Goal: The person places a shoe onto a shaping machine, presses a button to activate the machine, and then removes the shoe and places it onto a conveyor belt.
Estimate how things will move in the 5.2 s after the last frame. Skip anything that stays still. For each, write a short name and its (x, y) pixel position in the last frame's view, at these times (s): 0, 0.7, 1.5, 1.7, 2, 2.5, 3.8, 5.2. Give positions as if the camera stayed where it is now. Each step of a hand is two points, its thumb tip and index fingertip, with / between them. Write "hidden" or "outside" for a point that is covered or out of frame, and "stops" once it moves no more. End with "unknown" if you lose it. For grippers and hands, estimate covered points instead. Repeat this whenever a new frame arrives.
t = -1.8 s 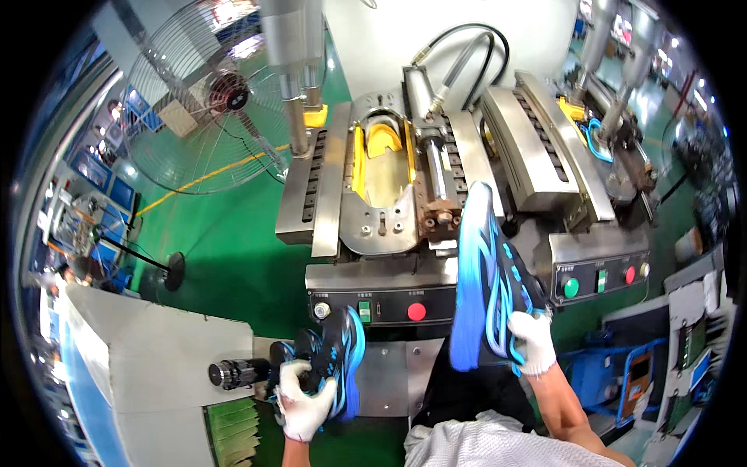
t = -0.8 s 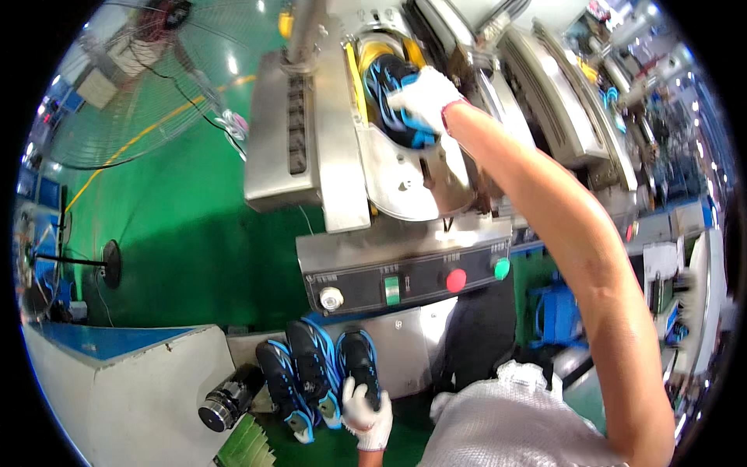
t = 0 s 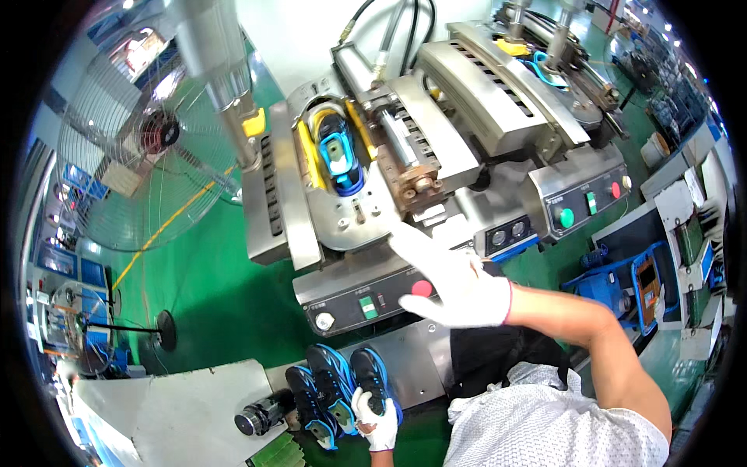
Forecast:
black and blue sneaker: (372, 382) (613, 289) (704, 229) hidden hidden hidden hidden hidden
black and blue sneaker: (545, 70) (545, 70) (545, 70) (545, 70) (545, 70) (545, 70) (545, 70) (510, 97)
black and blue sneaker: hidden hidden hidden hidden hidden outside (385, 437) (574, 297)
left hand: (388, 402)/(368, 395) (585, 319)/(587, 295) (544, 335)/(547, 311) (519, 341)/(513, 318) (460, 369)/(450, 357) outside (372, 444)/(366, 444) (515, 71)/(507, 63)
right hand: (407, 296)/(394, 237) (552, 363)/(582, 315) (694, 227)/(696, 235) unknown

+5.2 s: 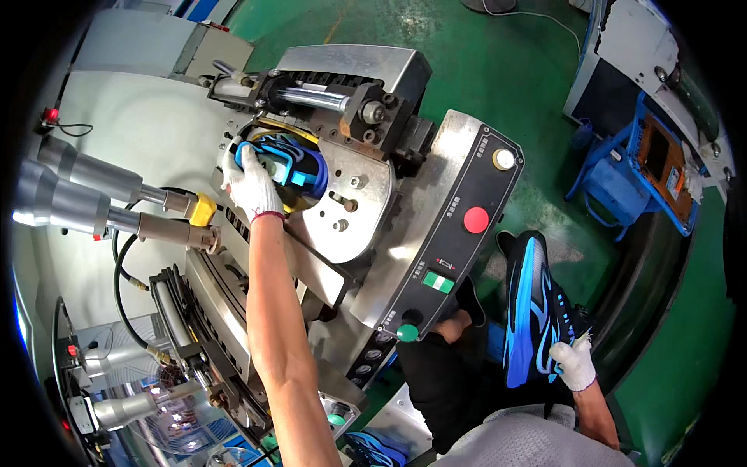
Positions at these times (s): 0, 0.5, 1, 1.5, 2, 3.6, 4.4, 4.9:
black and blue sneaker: (281, 163) (377, 411) (426, 391) (430, 397) (427, 410) hidden hidden hidden
black and blue sneaker: (537, 309) (501, 292) (280, 162) (216, 167) stops
left hand: (246, 148)/(238, 143) (361, 428)/(349, 432) (421, 435)/(426, 404) (437, 426)/(436, 417) (429, 415)/(427, 402) (461, 419)/(451, 408) outside outside
right hand: (551, 350)/(557, 322) (535, 300)/(546, 268) (283, 149)/(297, 116) (281, 207)/(274, 156) (406, 347)/(395, 296) (665, 243)/(673, 226) (486, 282)/(473, 260) (510, 286)/(501, 264)

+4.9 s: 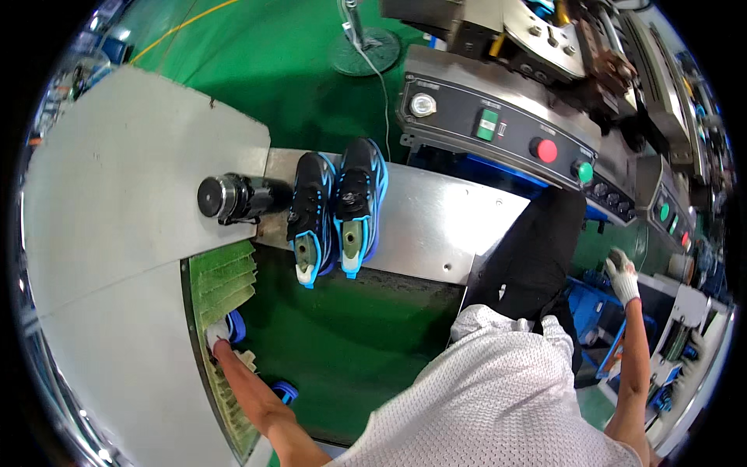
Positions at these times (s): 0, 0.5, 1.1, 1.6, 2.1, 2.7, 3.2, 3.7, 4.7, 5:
black and blue sneaker: (542, 7) (542, 7) (542, 7) (542, 7) outside (462, 127) (417, 233) (410, 216) (584, 269) (657, 343)
black and blue sneaker: (232, 328) (338, 324) (423, 295) (586, 263) (631, 262) (634, 204) outside outside hidden hidden
left hand: (226, 315)/(215, 324) (350, 335)/(318, 339) (405, 307)/(400, 303) (574, 36)/outside outside (433, 158)/(401, 106) (414, 269)/(395, 246) (417, 253)/(391, 231) (580, 248)/(581, 246) (660, 331)/(669, 334)
right hand: (609, 262)/(614, 251) (599, 257)/(602, 241) (430, 325)/(426, 299) (591, 297)/(569, 255) (633, 310)/(614, 262) (631, 252)/(626, 231) outside outside (545, 331)/(571, 262) (606, 343)/(632, 326)

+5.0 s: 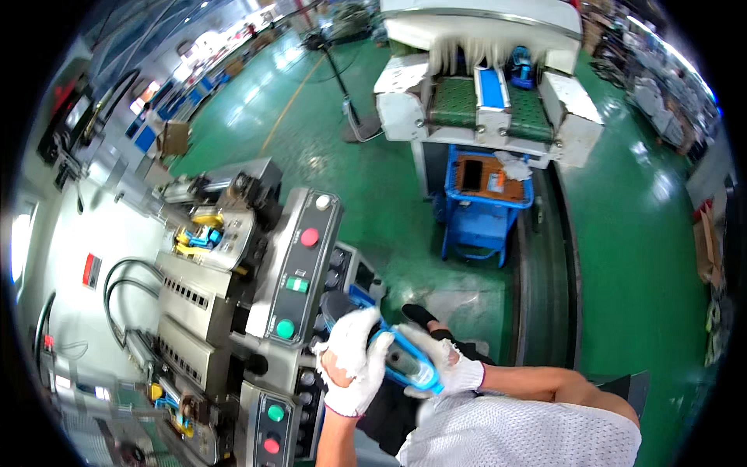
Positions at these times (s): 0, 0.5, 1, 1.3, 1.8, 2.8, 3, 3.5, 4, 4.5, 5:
black and blue sneaker: (385, 344) (457, 98) hidden hidden hidden hidden hidden (464, 65) stops
black and blue sneaker: (204, 237) (204, 237) (204, 237) (204, 237) (204, 237) (204, 237) (204, 237) (204, 237) (228, 242) (212, 236) (321, 393)
black and blue sneaker: hidden hidden hidden hidden outside outside outside (322, 396) (406, 310) (391, 296) (271, 231)
left hand: (375, 337)/(374, 319) (421, 350)/(414, 327) (400, 378)/(388, 365) (370, 415)/(360, 409) outside outside outside (319, 387)/(284, 363) (217, 237)/(201, 240) (186, 232)/(180, 230) (339, 404)/(329, 390)
right hand: (410, 391)/(403, 330) (459, 108)/(480, 100) (469, 107)/(478, 101) (416, 266)/(420, 253) (401, 283)/(398, 270) (340, 391)/(322, 384) outside (356, 402)/(343, 376) (447, 345)/(443, 334) (422, 317)/(432, 318) (292, 243)/(314, 224)

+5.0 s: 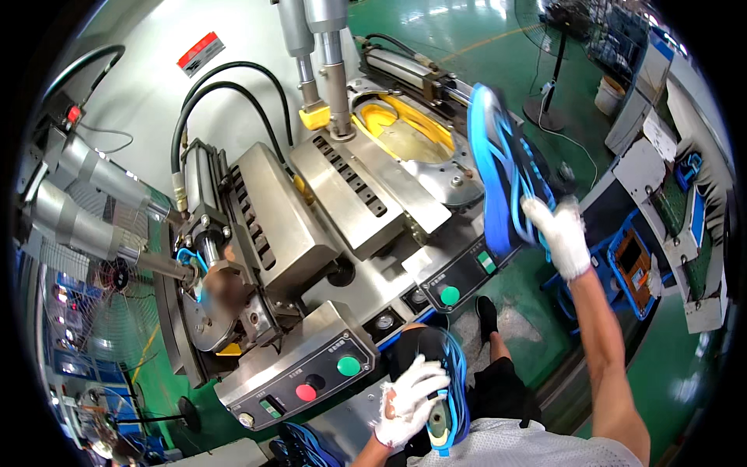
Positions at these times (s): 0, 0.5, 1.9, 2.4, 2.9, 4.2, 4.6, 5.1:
black and blue sneaker: (444, 385) (416, 384) (655, 331) (715, 267) hidden hidden hidden hidden
black and blue sneaker: (509, 175) (416, 137) (411, 100) stops
left hand: (438, 395)/(446, 381) (428, 413)/(433, 401) (637, 395)/(671, 370) (537, 395)/(547, 373) (417, 425)/(414, 418) outside outside outside
right hand: (523, 207)/(541, 200) (402, 136)/(415, 121) (600, 378)/(642, 360) (697, 268)/(701, 270) (665, 280)/(673, 269) (529, 306)/(530, 285) (505, 324)/(501, 304) outside/(371, 466)

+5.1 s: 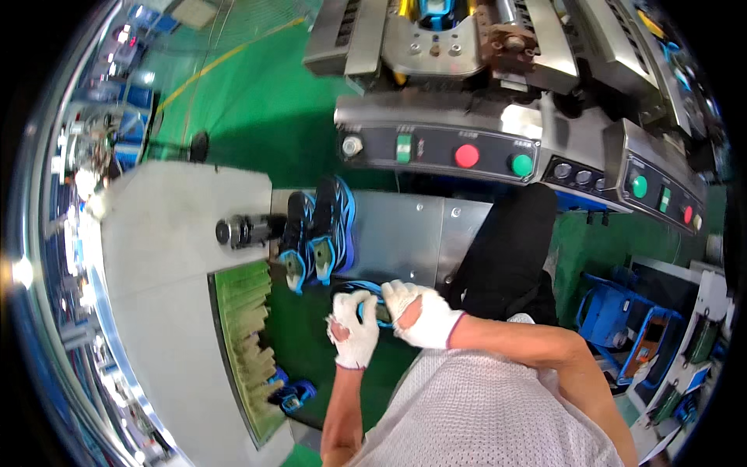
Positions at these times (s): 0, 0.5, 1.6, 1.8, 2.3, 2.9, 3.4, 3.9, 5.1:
black and blue sneaker: (438, 12) (438, 12) (355, 180) (364, 244) (374, 244) (377, 249) (411, 256) (607, 310) hidden
black and blue sneaker: (371, 301) (483, 245) (559, 182) (532, 97) (430, 5) outside outside outside hidden
left hand: (372, 299)/(367, 299) (433, 55)/(416, 15) (320, 166)/(294, 141) (350, 261)/(329, 241) (381, 276)/(365, 259) (389, 273)/(366, 249) (402, 242)/(400, 239) (619, 321)/(646, 308) (542, 277)/(547, 255)
right hand: (393, 318)/(393, 289) (498, 280)/(494, 239) (563, 236)/(560, 227) (547, 139)/(545, 123) outside (405, 124)/(411, 54) (477, 282)/(491, 212) (581, 351)/(603, 304) (676, 317)/(680, 315)

